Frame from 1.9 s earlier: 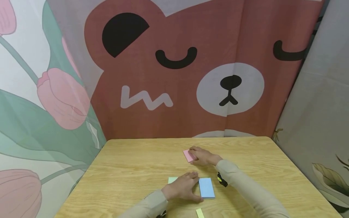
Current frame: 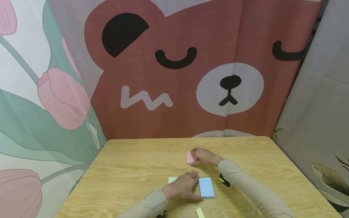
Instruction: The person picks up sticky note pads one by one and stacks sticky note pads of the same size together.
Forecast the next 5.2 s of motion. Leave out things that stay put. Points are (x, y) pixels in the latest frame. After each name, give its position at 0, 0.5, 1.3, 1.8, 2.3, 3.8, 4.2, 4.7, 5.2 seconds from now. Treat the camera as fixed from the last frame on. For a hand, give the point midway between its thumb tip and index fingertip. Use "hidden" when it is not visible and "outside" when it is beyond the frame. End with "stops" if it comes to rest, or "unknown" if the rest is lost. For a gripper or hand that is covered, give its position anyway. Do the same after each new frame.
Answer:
pink sticky note pad: (193, 157) (193, 157) (194, 157) (196, 157) (197, 159) (201, 164) (203, 166) (206, 169) (206, 171)
right hand: (194, 163) (195, 164) (195, 160) (197, 160) (198, 161) (201, 165) (204, 168) (206, 170) (207, 173)

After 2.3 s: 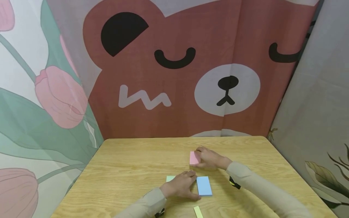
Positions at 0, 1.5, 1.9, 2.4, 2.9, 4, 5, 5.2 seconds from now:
pink sticky note pad: (195, 158) (199, 163) (201, 165) (204, 168) (204, 170) (204, 179) (204, 184) (204, 183)
right hand: (196, 160) (199, 164) (202, 167) (204, 169) (205, 172) (205, 182) (205, 187) (205, 187)

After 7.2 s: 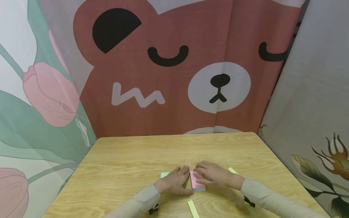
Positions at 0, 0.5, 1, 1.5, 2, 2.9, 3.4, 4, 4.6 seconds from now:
left hand: (193, 182) (192, 182) (189, 182) (186, 181) (185, 185) (187, 193) (189, 197) (191, 202) (194, 205)
right hand: (197, 177) (200, 177) (202, 176) (205, 175) (209, 174) (222, 169) (228, 169) (229, 172) (229, 172)

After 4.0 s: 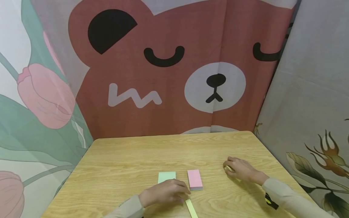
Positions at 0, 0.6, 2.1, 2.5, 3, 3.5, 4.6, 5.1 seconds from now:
left hand: (188, 200) (191, 204) stops

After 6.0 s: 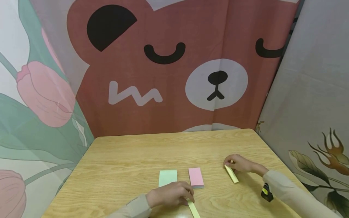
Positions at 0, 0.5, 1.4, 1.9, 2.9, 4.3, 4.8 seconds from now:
narrow yellow sticky note pad: (231, 174) (228, 175) (222, 176) (217, 176) (213, 176) stops
right hand: (226, 166) (225, 166) (219, 168) (215, 168) (210, 170) (210, 172) (213, 175)

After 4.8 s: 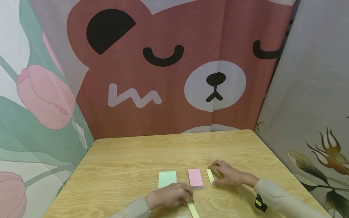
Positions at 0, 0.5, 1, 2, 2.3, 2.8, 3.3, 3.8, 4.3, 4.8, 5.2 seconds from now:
narrow yellow sticky note pad: (193, 210) (193, 210) (193, 210) (193, 210) (193, 210) (194, 209) (196, 209) (199, 205) (204, 197) (205, 190) (207, 188)
left hand: (192, 206) (193, 206) (192, 206) (194, 205) (195, 203) (196, 199) (197, 199) (201, 195) (206, 187) (207, 180) (208, 178)

